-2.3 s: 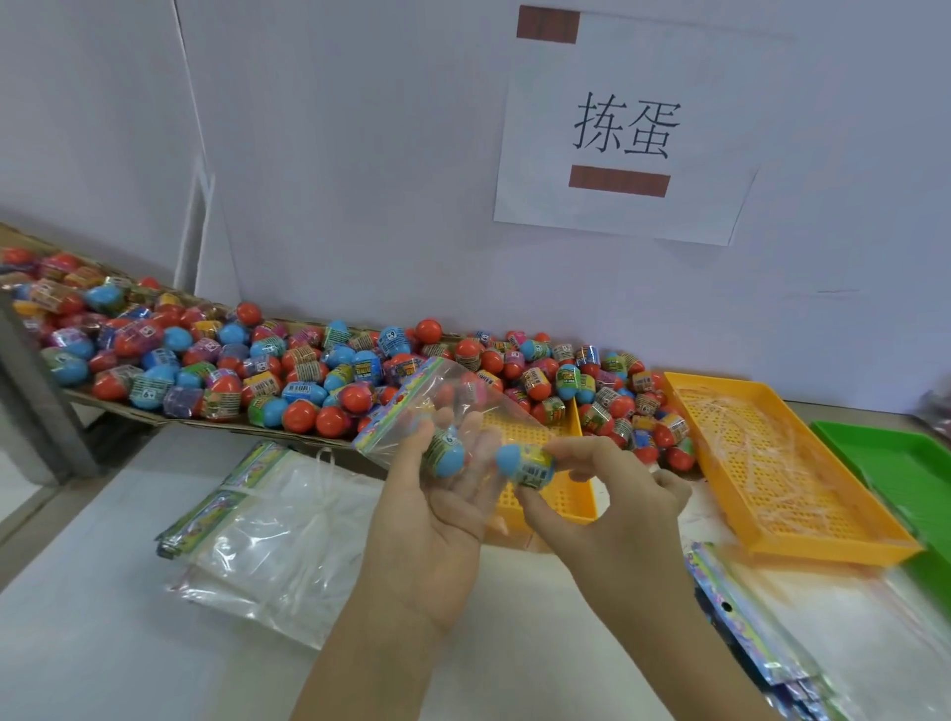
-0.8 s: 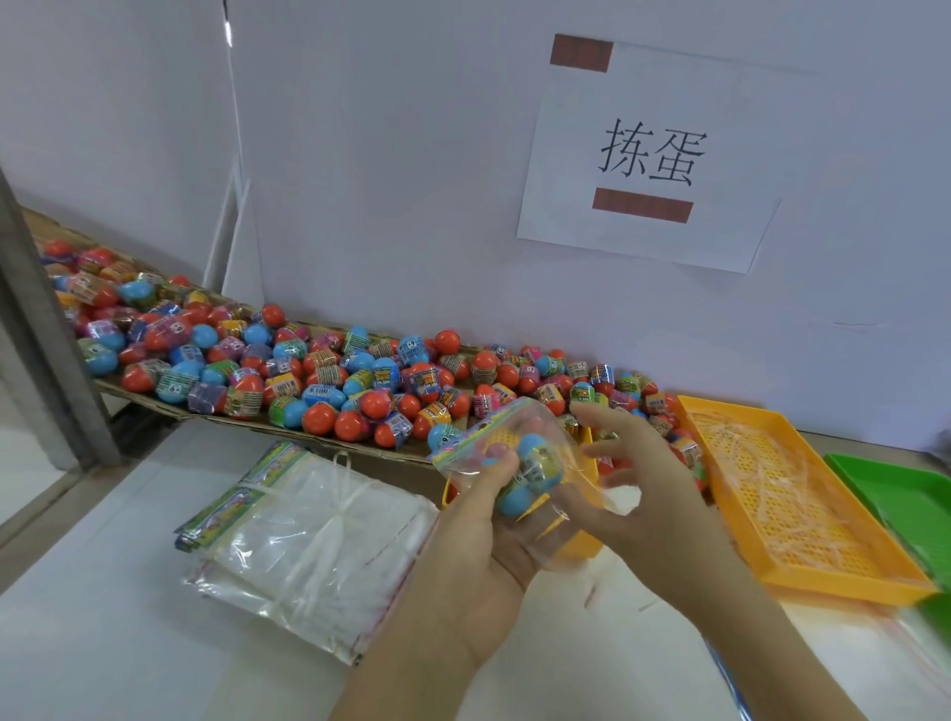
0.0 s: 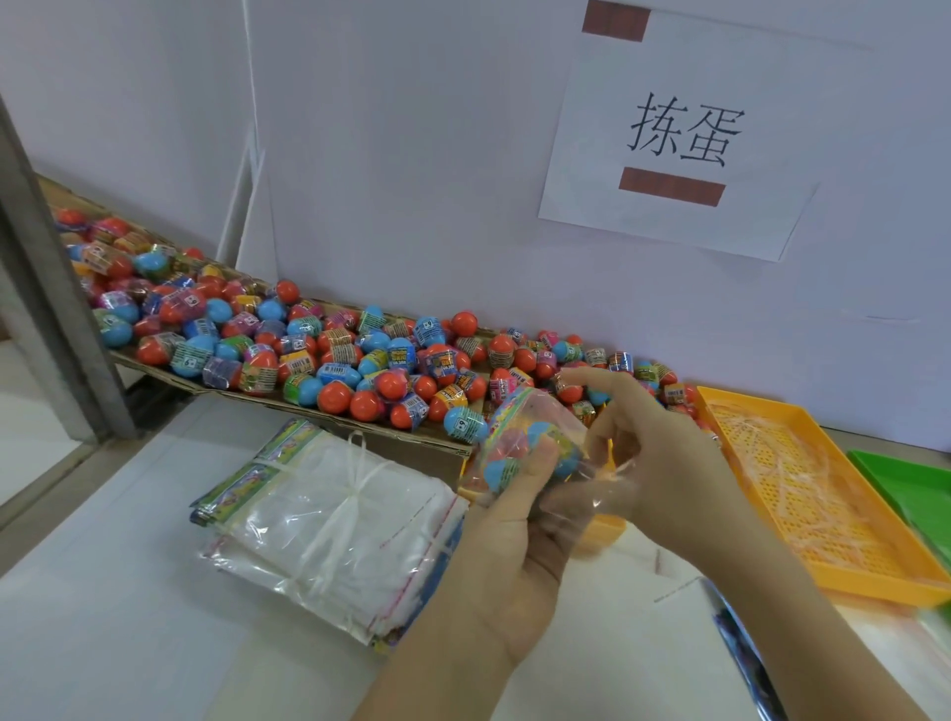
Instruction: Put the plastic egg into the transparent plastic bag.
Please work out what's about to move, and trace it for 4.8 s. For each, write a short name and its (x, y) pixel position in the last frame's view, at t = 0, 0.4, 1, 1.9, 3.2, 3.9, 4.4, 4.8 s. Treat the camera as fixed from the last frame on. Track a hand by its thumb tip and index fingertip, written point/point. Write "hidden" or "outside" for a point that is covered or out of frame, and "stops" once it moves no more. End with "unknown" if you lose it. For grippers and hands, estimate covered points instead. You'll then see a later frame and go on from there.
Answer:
transparent plastic bag with colorful header: (538, 461) (499, 431) (455, 412) (461, 417) (430, 416) (450, 424) (471, 437) (475, 437)
blue plastic egg with green label: (501, 473) (440, 450) (414, 437) (426, 439) (381, 431) (406, 438) (420, 447) (426, 455)
blue plastic egg with yellow label: (554, 449) (477, 415) (426, 398) (466, 403) (413, 393) (437, 402) (440, 410) (444, 417)
red plastic egg with purple label: hidden hidden (583, 399) (490, 453) (447, 448) (473, 464) (478, 471) (498, 478)
red plastic egg with orange label: hidden hidden hidden hidden (526, 430) (490, 424) (499, 431) (504, 428)
left hand: (566, 452)/(586, 443) (481, 413)/(507, 395) (424, 394)/(447, 379) (470, 402)/(504, 393) (425, 390)/(433, 377) (455, 402)/(469, 394) (471, 408)/(470, 399) (474, 415)/(488, 406)
right hand: (538, 507)/(547, 377) (590, 464)/(591, 338) (567, 403)/(584, 382) (500, 470)/(502, 430) (510, 448)/(527, 414) (505, 434)/(502, 415) (543, 414)/(537, 404) (503, 484)/(538, 444)

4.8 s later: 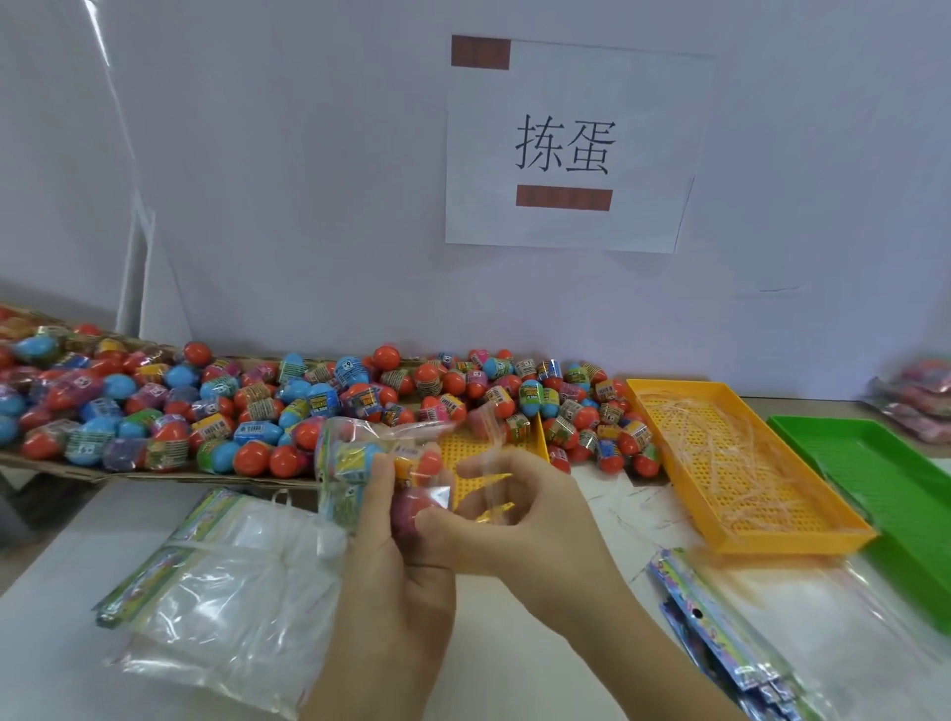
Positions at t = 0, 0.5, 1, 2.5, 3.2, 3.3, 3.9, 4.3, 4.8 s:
transparent plastic bag with colorful header: (386, 479) (510, 427) (541, 550) (546, 618) (549, 626) (548, 625) (554, 632) (520, 595) (502, 585)
blue plastic egg with green label: (343, 505) (500, 470) (561, 604) (544, 662) (544, 674) (539, 675) (548, 679) (542, 629) (522, 615)
blue plastic egg with yellow label: (358, 462) (486, 432) (510, 599) hidden hidden hidden hidden (495, 625) (477, 614)
red plastic egg with purple label: (415, 516) (519, 432) (571, 533) (577, 611) (579, 614) (575, 614) (583, 617) (550, 557) (530, 547)
red plastic egg with orange label: (415, 464) (512, 402) (517, 527) (548, 595) (547, 607) (545, 607) (555, 611) (514, 561) (489, 550)
thin clear adhesive backing strip: hidden hidden hidden hidden hidden hidden (555, 506) (691, 462) (817, 480)
left hand: (384, 456)/(407, 441) (370, 458)/(364, 445) (514, 500)/(518, 462) (536, 516)/(538, 473) (536, 501)/(552, 495) (541, 503)/(554, 495) (544, 516)/(559, 499) (476, 490)/(486, 475) (452, 484)/(467, 476)
right hand: (409, 525)/(447, 475) (539, 397)/(555, 339) (558, 464)/(577, 400) (534, 488)/(528, 473) (547, 484)/(536, 494) (543, 491)/(533, 496) (576, 487)/(568, 498) (737, 427)/(728, 426) (837, 458)/(832, 468)

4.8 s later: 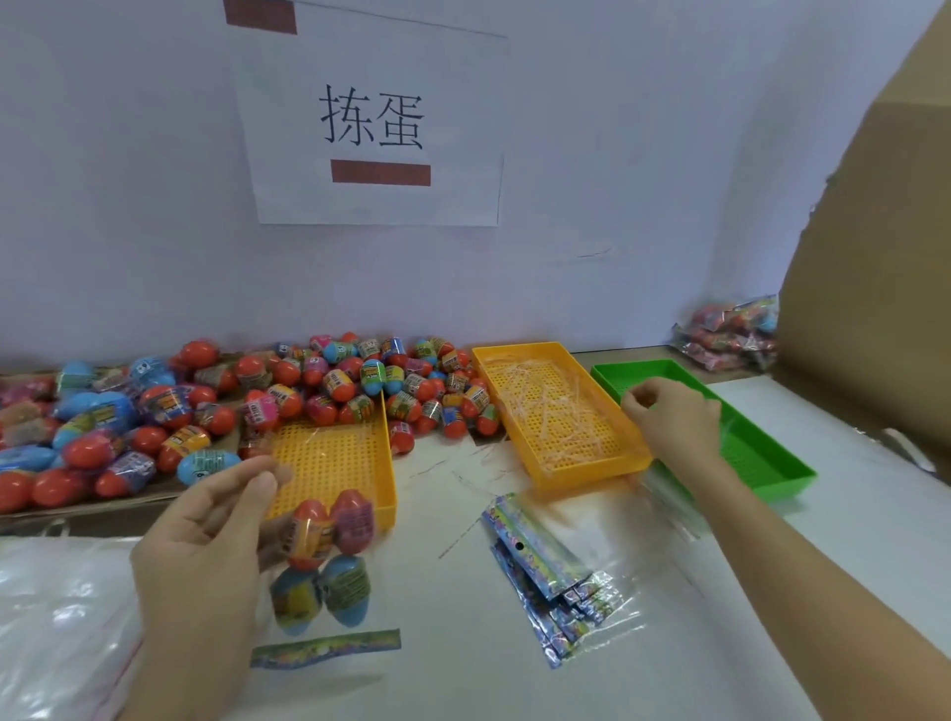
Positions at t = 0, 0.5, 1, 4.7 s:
left hand: (263, 476)/(274, 465) (260, 477)/(271, 468) (266, 483)/(270, 467) (265, 465)/(257, 441)
right hand: (629, 393)/(628, 401) (585, 322)/(583, 329) (581, 333)/(564, 321) (469, 303)/(467, 281)

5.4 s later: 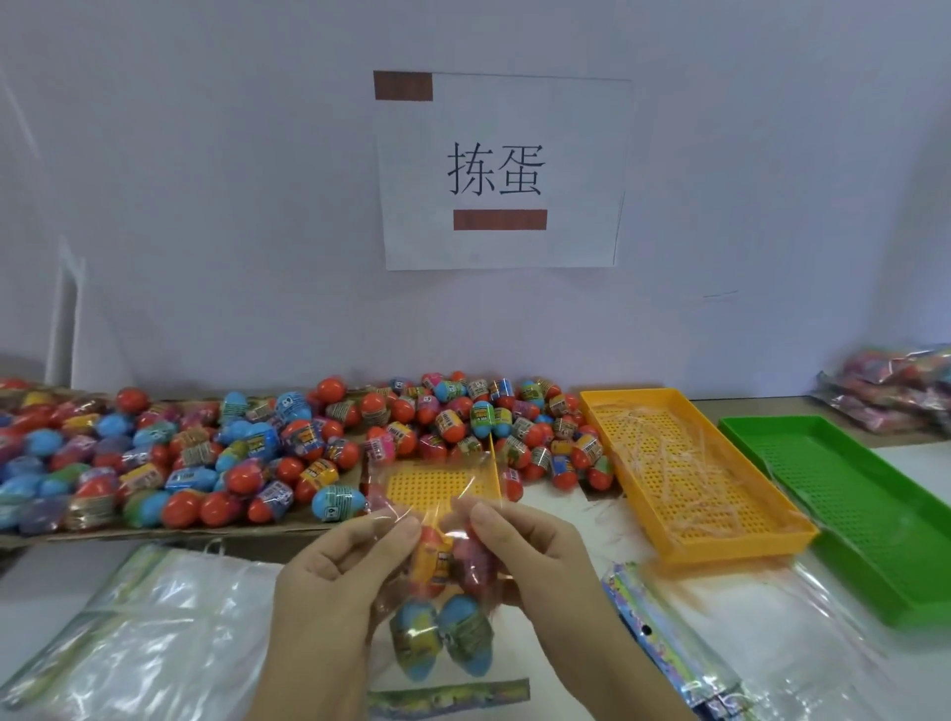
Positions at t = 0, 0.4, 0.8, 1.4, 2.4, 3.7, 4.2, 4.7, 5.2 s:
transparent plastic bag with colorful header: (443, 595) (452, 600) (442, 603) (452, 614) (464, 624) (456, 602) (483, 628) (497, 638) (505, 649)
blue plastic egg with green label: (467, 633) (472, 636) (460, 638) (478, 645) (491, 644) (484, 634) (516, 647) (528, 665) (536, 677)
blue plastic egg with yellow label: (416, 638) (421, 639) (410, 640) (423, 647) (433, 646) (431, 636) (457, 657) (468, 677) (475, 694)
red plastic egg with purple label: (474, 566) (478, 557) (471, 566) (479, 572) (490, 572) (477, 563) (496, 570) (512, 587) (516, 600)
red plastic egg with orange label: (429, 563) (431, 563) (428, 570) (434, 572) (441, 573) (432, 560) (451, 573) (458, 589) (462, 604)
left hand: (422, 544)/(420, 524) (406, 538)/(412, 509) (404, 534)/(404, 510) (410, 542)/(411, 519) (414, 554)/(414, 534) (409, 540)/(423, 526) (413, 557)/(440, 540) (428, 566)/(424, 596) (411, 595)/(432, 618)
right hand: (466, 515)/(439, 512) (488, 518)/(476, 527) (461, 535)/(464, 541) (486, 534)/(480, 534) (501, 545)/(488, 537) (511, 542)/(498, 522) (526, 546)/(524, 530) (541, 545)/(553, 544) (558, 547)/(555, 541)

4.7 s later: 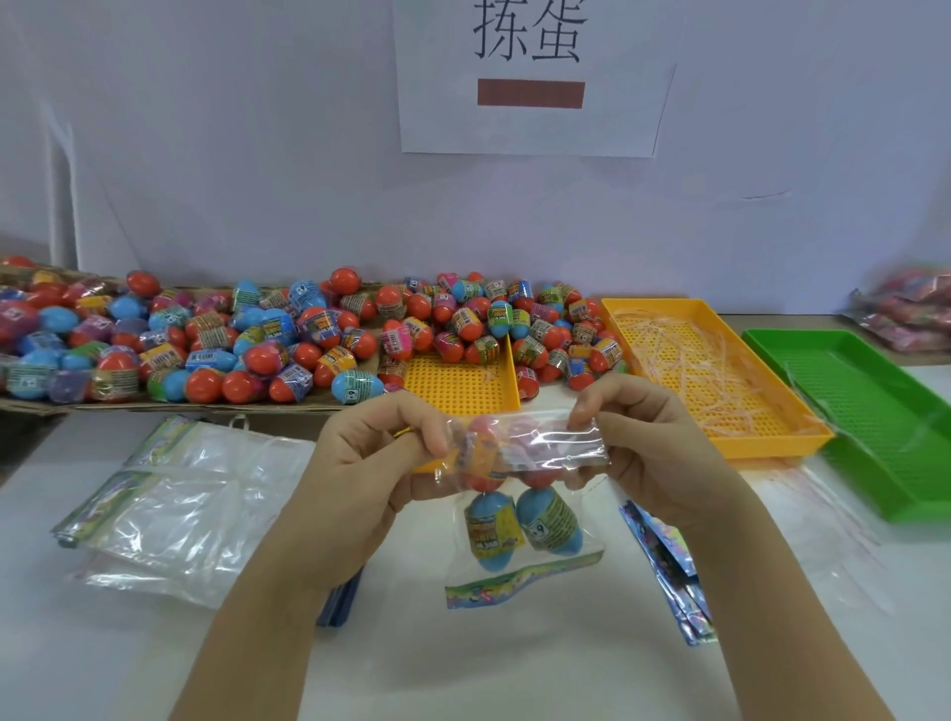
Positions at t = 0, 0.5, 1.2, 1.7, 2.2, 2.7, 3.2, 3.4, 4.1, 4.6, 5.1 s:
transparent plastic bag with colorful header: (520, 498) (529, 505) (529, 490) (512, 466) (510, 454) (508, 449) (461, 413) (451, 392) (463, 387) (481, 400) (492, 368)
blue plastic egg with green label: (550, 522) (558, 530) (551, 515) (531, 486) (541, 477) (542, 467) (458, 404) (428, 382) (440, 369) (458, 388) (473, 371)
blue plastic egg with yellow label: (492, 529) (499, 542) (494, 520) (481, 494) (485, 486) (487, 480) (478, 406) (474, 380) (489, 368) (504, 387) (510, 348)
red plastic egg with purple label: (536, 455) (541, 464) (537, 448) (519, 426) (522, 417) (520, 408) (477, 415) (457, 425) (485, 423) (498, 441) (506, 405)
red plastic egg with orange label: (483, 455) (487, 466) (488, 444) (474, 427) (477, 418) (477, 411) (440, 411) (417, 438) (446, 427) (452, 437) (486, 423)
left hand: (453, 434)/(451, 456) (437, 456)/(459, 475) (497, 475)/(476, 443) (481, 461)/(475, 405) (475, 451)/(438, 336) (464, 468)/(460, 414) (405, 378)/(478, 471) (431, 408)/(462, 423) (451, 419)/(472, 409) (473, 456)/(470, 422) (437, 395)/(403, 363)
right hand: (566, 420)/(579, 418) (585, 419)/(583, 414) (573, 413)/(583, 407) (547, 389)/(511, 398) (544, 416)/(528, 406) (540, 404)/(517, 398) (518, 418)/(502, 411) (509, 442)/(485, 416) (492, 427)/(480, 412) (503, 432)/(493, 428) (522, 401)/(527, 388)

